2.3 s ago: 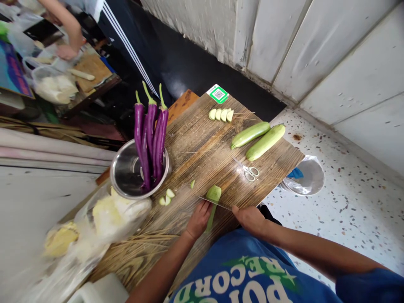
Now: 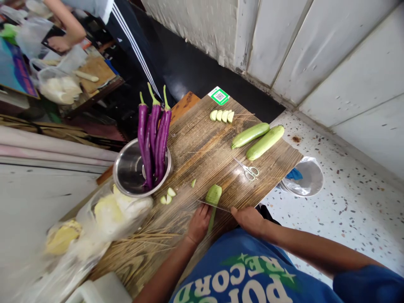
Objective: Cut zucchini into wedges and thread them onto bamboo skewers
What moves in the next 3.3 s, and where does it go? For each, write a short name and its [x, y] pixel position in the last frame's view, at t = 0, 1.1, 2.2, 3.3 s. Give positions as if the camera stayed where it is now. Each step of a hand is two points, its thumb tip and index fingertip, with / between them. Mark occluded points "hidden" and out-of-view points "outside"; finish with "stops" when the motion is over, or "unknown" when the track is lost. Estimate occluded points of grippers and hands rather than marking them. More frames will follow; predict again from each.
left hand: [209, 216]/[214, 206] [208, 218]/[214, 208] [207, 221]/[212, 211] [207, 223]/[213, 214]

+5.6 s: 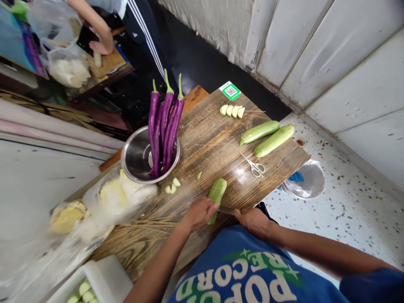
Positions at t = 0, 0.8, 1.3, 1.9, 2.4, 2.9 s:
steel cleaver: [224, 210] [217, 211] stops
left hand: [218, 204]/[214, 213] [206, 219]/[212, 211] [208, 219]/[215, 210] stops

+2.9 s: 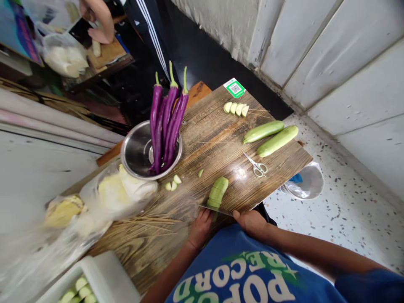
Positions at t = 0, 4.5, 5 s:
steel cleaver: [217, 210] [217, 218] [217, 219]
left hand: [211, 220]/[216, 211] [209, 227]/[214, 219] [210, 228]/[214, 221]

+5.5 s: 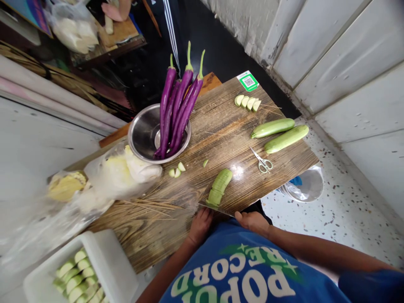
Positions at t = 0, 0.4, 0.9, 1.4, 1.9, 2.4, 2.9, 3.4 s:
steel cleaver: [218, 210] [218, 212] [218, 211] [217, 211] [216, 211] [225, 168] [226, 140] [221, 141]
left hand: [209, 218]/[213, 211] [209, 218]/[213, 212] [209, 218]/[213, 212] [209, 219]/[213, 212] [208, 218]/[212, 212] [213, 214]/[209, 206] [214, 208]/[212, 199] [214, 208]/[211, 200]

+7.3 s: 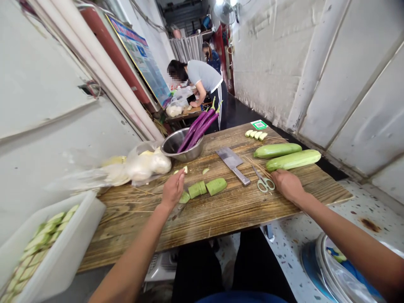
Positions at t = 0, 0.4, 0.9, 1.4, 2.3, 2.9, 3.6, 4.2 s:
sliced zucchini half: [203, 189] [199, 190] [204, 184] [191, 187] [190, 187] [206, 185] stops
bunch of bamboo skewers: [260, 170] [261, 170] [284, 187] stops
single bamboo skewer: hidden hidden [273, 190] [261, 237] [250, 239] [250, 239] [249, 241] hidden
left hand: [185, 180]/[187, 171] [224, 194]/[226, 182] [212, 188]/[213, 177] [217, 185]/[218, 179] [221, 177]/[218, 173] [220, 183]/[217, 170] [217, 183]/[218, 178] [217, 181]/[220, 177]
right hand: [273, 177]/[274, 180] [272, 176]/[272, 179] [270, 192]/[270, 191] [259, 239]/[253, 234] [251, 243]/[242, 235] stops

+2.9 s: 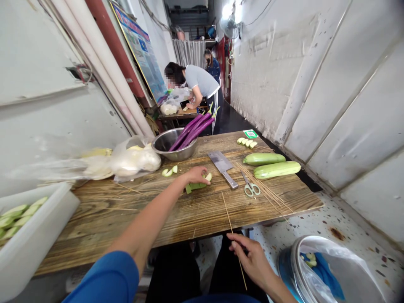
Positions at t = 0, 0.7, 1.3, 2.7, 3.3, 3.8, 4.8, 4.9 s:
sliced zucchini half: [195, 186] [192, 187] [193, 188] [192, 193] [192, 191] [190, 192] stops
single bamboo skewer: [234, 239] [233, 241] hidden [240, 233] hidden hidden hidden hidden
zucchini wedge: hidden hidden [206, 186] [209, 188] [199, 192] [205, 190] [191, 193] [192, 192]
left hand: [210, 184]/[208, 172] [207, 185]/[208, 179] [207, 182]/[210, 179] [206, 194]/[207, 181] [196, 200]/[202, 185] [191, 201]/[197, 186] [188, 202]/[193, 187] [187, 200]/[191, 188]

